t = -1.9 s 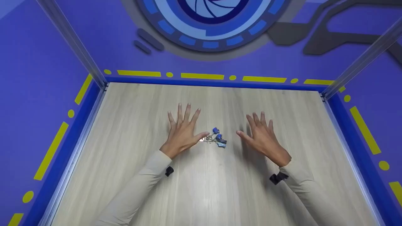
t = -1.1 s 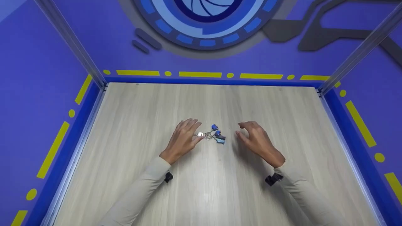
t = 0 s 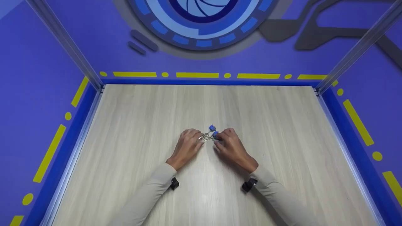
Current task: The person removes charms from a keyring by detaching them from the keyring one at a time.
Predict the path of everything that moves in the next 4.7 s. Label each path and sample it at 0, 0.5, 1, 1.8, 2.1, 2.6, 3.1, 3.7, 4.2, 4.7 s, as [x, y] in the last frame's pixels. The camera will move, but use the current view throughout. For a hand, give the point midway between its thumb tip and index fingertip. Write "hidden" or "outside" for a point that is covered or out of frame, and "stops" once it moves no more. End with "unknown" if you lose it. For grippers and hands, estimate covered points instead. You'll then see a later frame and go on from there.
metal keyring with blue charms: [209, 136] [207, 135] [205, 137] [207, 139] [207, 145] [212, 142] [214, 140] [215, 140] [217, 144] [218, 146]
left hand: [205, 141] [205, 140] [204, 139] [209, 142] [209, 141] [213, 140] [214, 137] [215, 138] [217, 139] [221, 143]
right hand: [218, 141] [211, 139] [209, 139] [211, 142] [214, 144] [219, 140] [221, 137] stops

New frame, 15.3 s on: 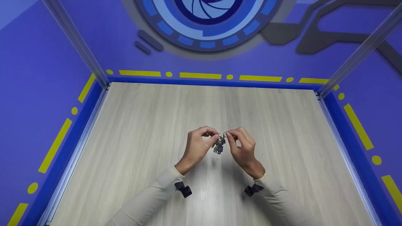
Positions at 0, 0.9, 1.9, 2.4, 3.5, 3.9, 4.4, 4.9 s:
right hand: [229, 136] [225, 138] [234, 136] [234, 135] [219, 144] [221, 144] [221, 146] [219, 149]

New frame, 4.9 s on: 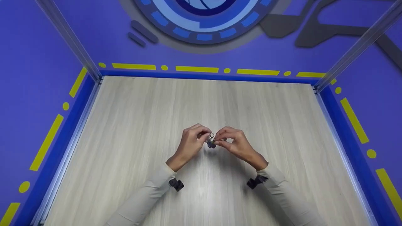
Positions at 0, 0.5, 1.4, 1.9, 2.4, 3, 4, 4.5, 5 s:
right hand: [217, 145] [220, 139] [221, 135] stops

